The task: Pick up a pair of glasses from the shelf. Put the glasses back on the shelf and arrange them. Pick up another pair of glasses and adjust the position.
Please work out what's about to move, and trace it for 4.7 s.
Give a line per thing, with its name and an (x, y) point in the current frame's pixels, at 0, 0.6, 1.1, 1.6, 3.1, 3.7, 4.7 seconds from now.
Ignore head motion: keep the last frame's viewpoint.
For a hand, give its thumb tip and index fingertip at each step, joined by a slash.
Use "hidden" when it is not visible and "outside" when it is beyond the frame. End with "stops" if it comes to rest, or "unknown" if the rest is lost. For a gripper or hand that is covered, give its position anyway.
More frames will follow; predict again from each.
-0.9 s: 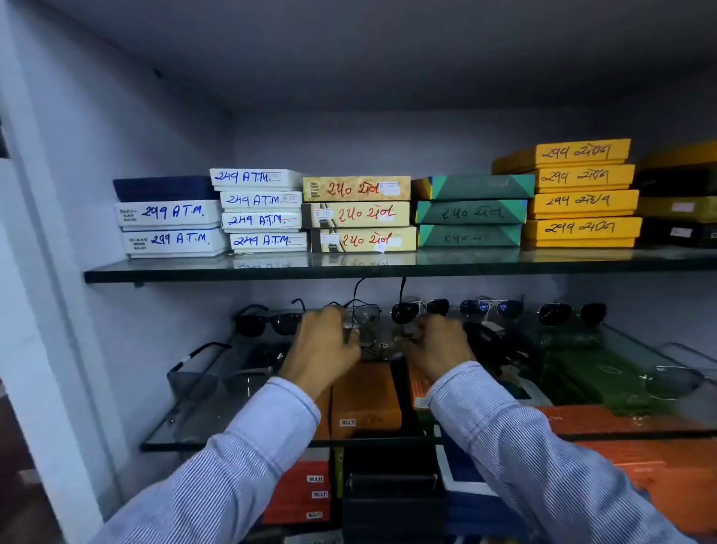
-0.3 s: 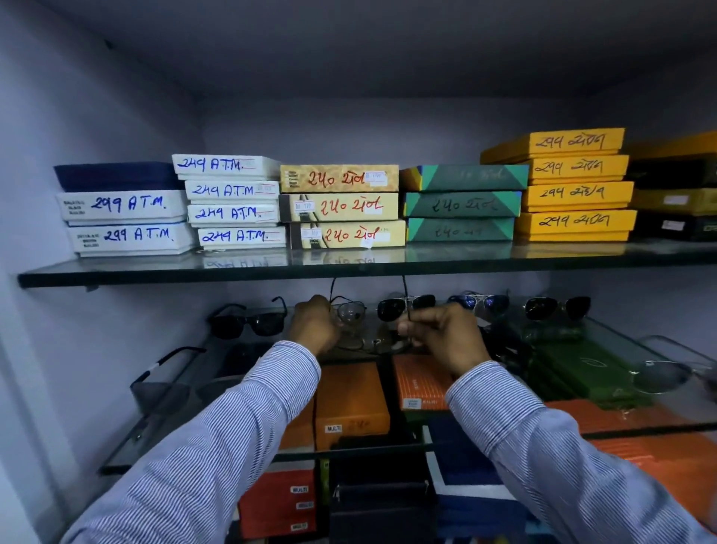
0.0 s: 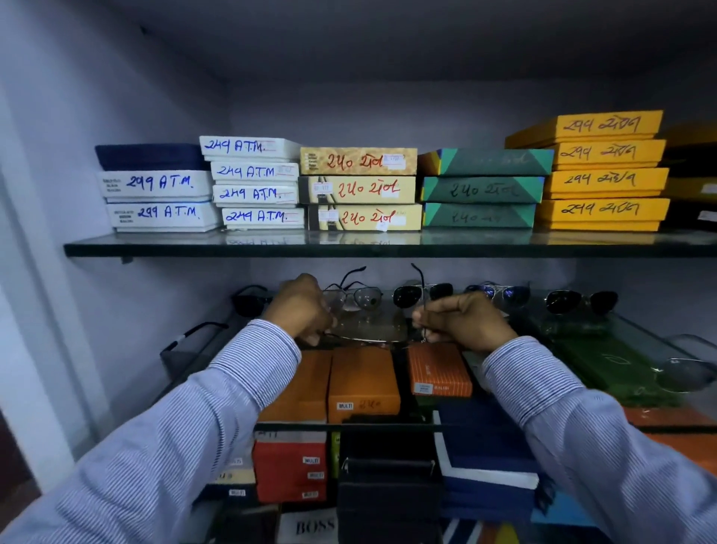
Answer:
thin metal-frame glasses with light lenses: (372, 334) (341, 364) (336, 367) (367, 370) stops
dark-frame sunglasses with brown lenses: hidden hidden hidden (457, 321) (425, 344) (421, 360) (423, 359)
left hand: (332, 324)/(326, 314) (285, 344)/(286, 338) (278, 341)/(277, 322) (406, 308)/(407, 299) (411, 313)/(412, 309) (409, 335)/(403, 328) (492, 290)/(475, 266)
right hand: (418, 319)/(415, 314) (382, 343)/(385, 335) (380, 339)/(390, 334) (479, 349)/(486, 322) (492, 320)/(493, 312) (482, 338)/(482, 337) (540, 331)/(536, 320)

